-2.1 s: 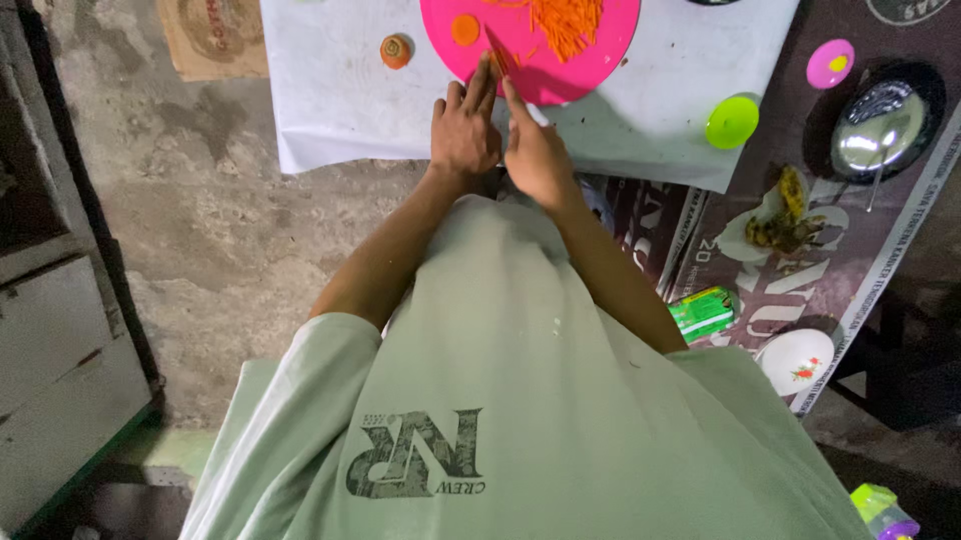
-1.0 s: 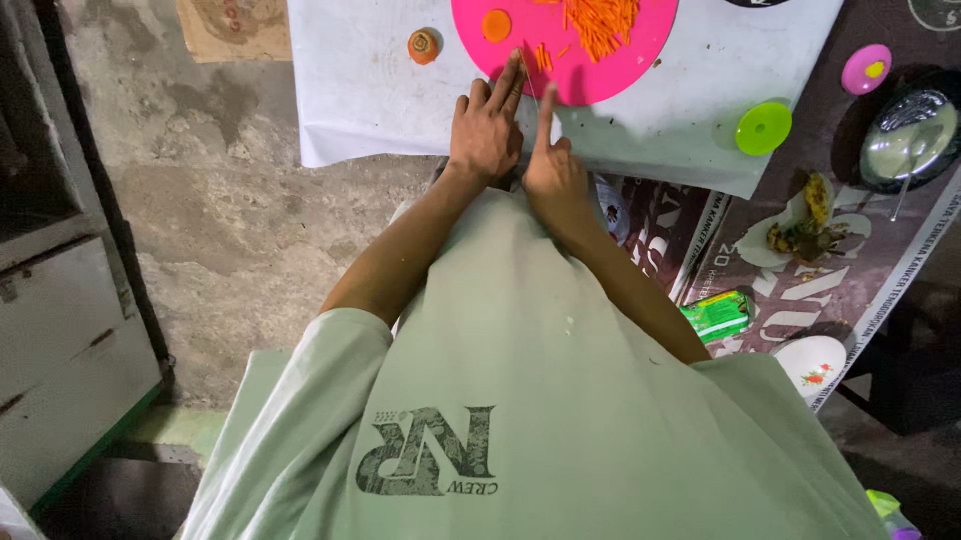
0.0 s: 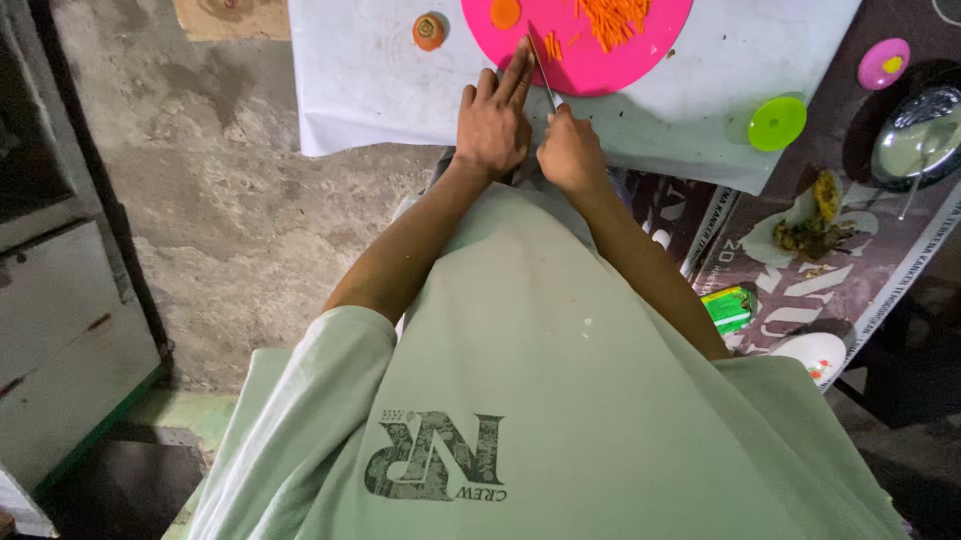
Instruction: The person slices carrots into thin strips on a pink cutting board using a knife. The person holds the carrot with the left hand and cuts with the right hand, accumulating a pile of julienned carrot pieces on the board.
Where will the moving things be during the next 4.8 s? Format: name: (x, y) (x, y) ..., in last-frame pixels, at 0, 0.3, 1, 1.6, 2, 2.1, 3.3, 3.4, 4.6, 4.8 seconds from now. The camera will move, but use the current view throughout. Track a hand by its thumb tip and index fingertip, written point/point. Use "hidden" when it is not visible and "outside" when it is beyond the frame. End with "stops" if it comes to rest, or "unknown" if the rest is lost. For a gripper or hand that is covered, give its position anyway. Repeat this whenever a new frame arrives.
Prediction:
kitchen knife: (548, 90) (553, 98) (549, 99) (542, 97) (541, 98) (546, 111) (540, 95) stops
right hand: (549, 127)/(557, 126) (558, 133)/(565, 136) (551, 138)/(557, 133) (545, 136)/(550, 132) (544, 139)/(550, 139) (548, 147)/(554, 148) (542, 142)/(546, 132) (540, 144)/(546, 133) (543, 131)/(551, 138) (543, 131)/(551, 136)

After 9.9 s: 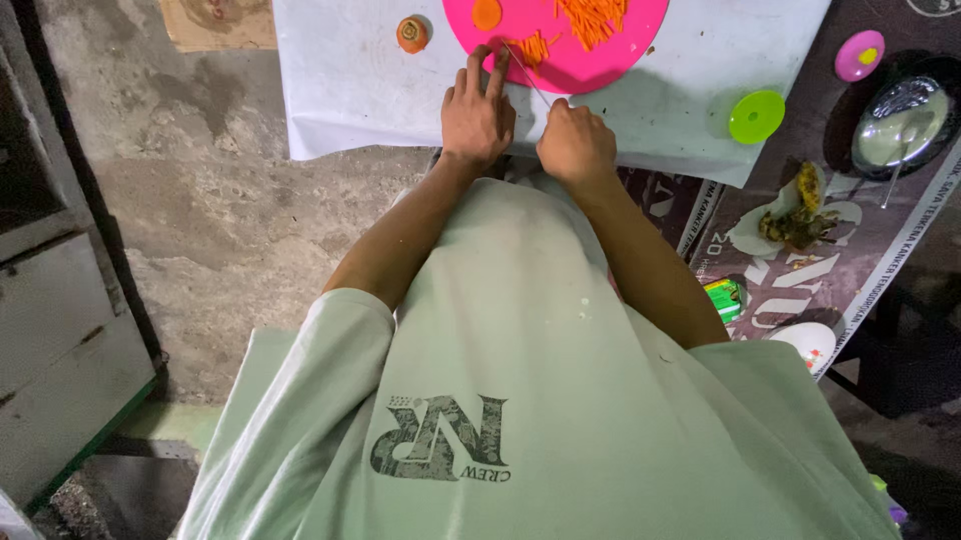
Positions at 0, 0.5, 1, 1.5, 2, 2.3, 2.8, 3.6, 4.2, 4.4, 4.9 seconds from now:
kitchen knife: (538, 90) (543, 101) (561, 118) (570, 107) (575, 86) (573, 76) (556, 101) (546, 88) (540, 86) (534, 77) (527, 74)
carrot slice, partly in thin strips: (509, 52) (529, 47) (526, 54) (514, 55) (493, 32) (490, 36) (469, 38) (484, 44) (489, 52) (492, 43) (492, 34)
left hand: (502, 107)/(501, 49) (508, 82)/(501, 53) (506, 65)/(495, 60) (497, 60)/(487, 50) (500, 39)/(493, 49) (509, 46)/(499, 61) (474, 30)/(477, 39) (469, 75)/(457, 42) (497, 112)/(480, 45) (495, 117)/(482, 43) (504, 116)/(489, 35)
right hand: (553, 129)/(561, 124) (539, 128)/(555, 130) (550, 151)/(561, 161) (560, 144)/(580, 131) (572, 126)/(587, 120) (569, 117)/(584, 109) (561, 138)/(572, 127) (552, 126)/(560, 96) (546, 114)/(548, 82) (545, 113)/(546, 70) (539, 121)/(540, 62)

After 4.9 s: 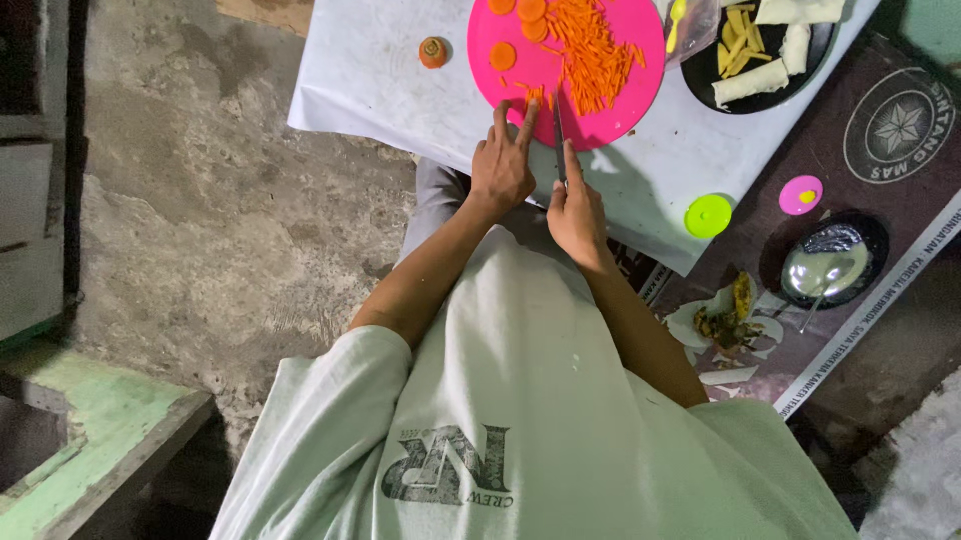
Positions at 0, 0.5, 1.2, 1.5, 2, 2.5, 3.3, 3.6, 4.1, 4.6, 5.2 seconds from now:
left hand: (523, 169)/(532, 98) (518, 170)/(536, 101) (527, 173)/(535, 104) (530, 173)/(536, 104) (539, 177)/(537, 106) (526, 171)/(536, 106) (526, 171)/(544, 105) (523, 173)/(537, 104) (527, 173)/(537, 103) (536, 146)/(546, 96) (529, 101)/(539, 66)

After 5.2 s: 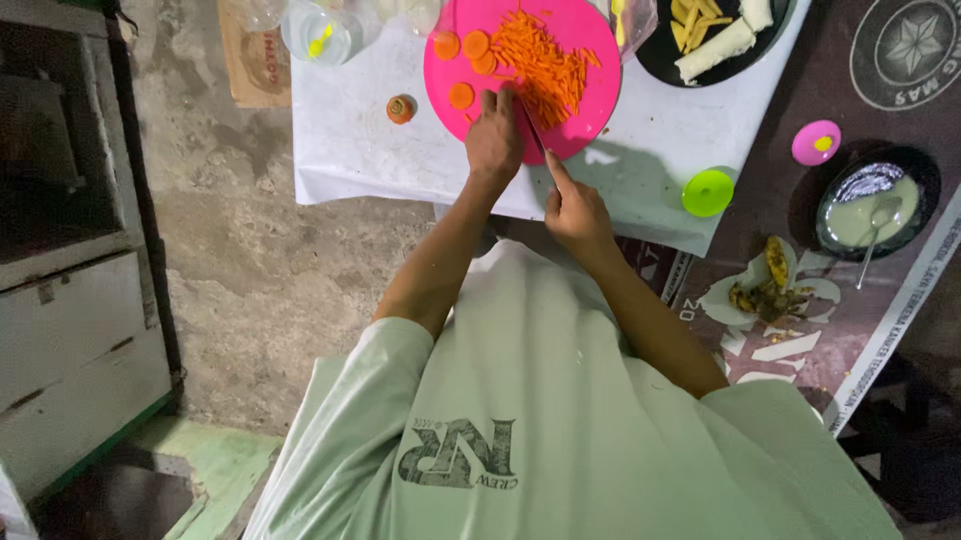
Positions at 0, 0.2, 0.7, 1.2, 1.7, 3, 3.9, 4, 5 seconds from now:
kitchen knife: (539, 141) (539, 144) (541, 152) (542, 156) stops
left hand: (507, 124)/(508, 91) (513, 133)/(516, 102) (526, 128)/(523, 122) (522, 133)/(525, 125) (511, 157)/(512, 129) (524, 175)/(516, 125) (529, 170)/(517, 118) stops

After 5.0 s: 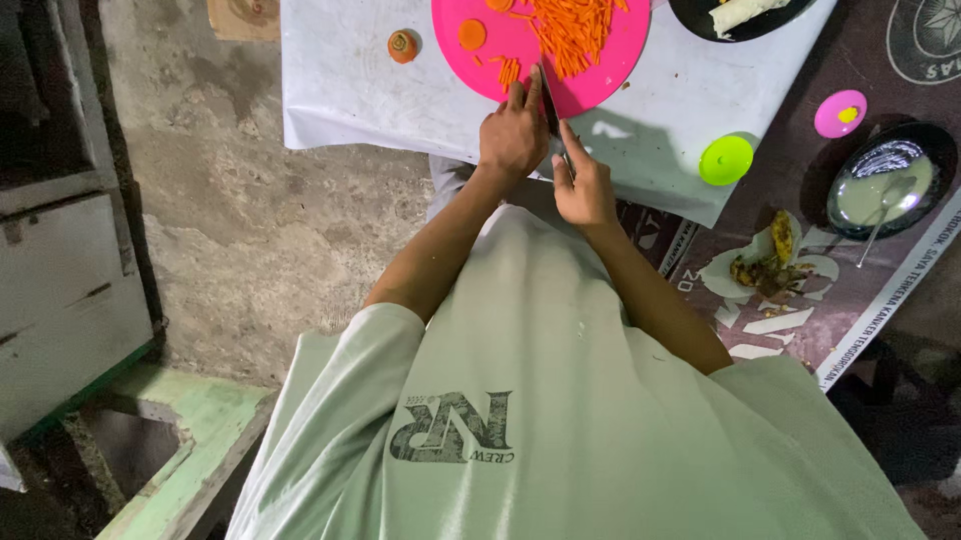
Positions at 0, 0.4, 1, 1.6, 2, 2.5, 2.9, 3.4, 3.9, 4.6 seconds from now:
kitchen knife: (554, 114) (554, 112) (556, 122) (558, 123) (573, 117) (559, 123) (557, 115) (558, 102) (570, 120) (562, 126)
right hand: (556, 159)/(565, 117) (559, 161)/(567, 114) (557, 158)/(568, 115) (565, 163)/(570, 121) (583, 163)/(589, 118) (564, 161)/(570, 118) (567, 158)/(570, 115) (569, 148)/(568, 105) (582, 165)/(586, 124) (567, 163)/(575, 123)

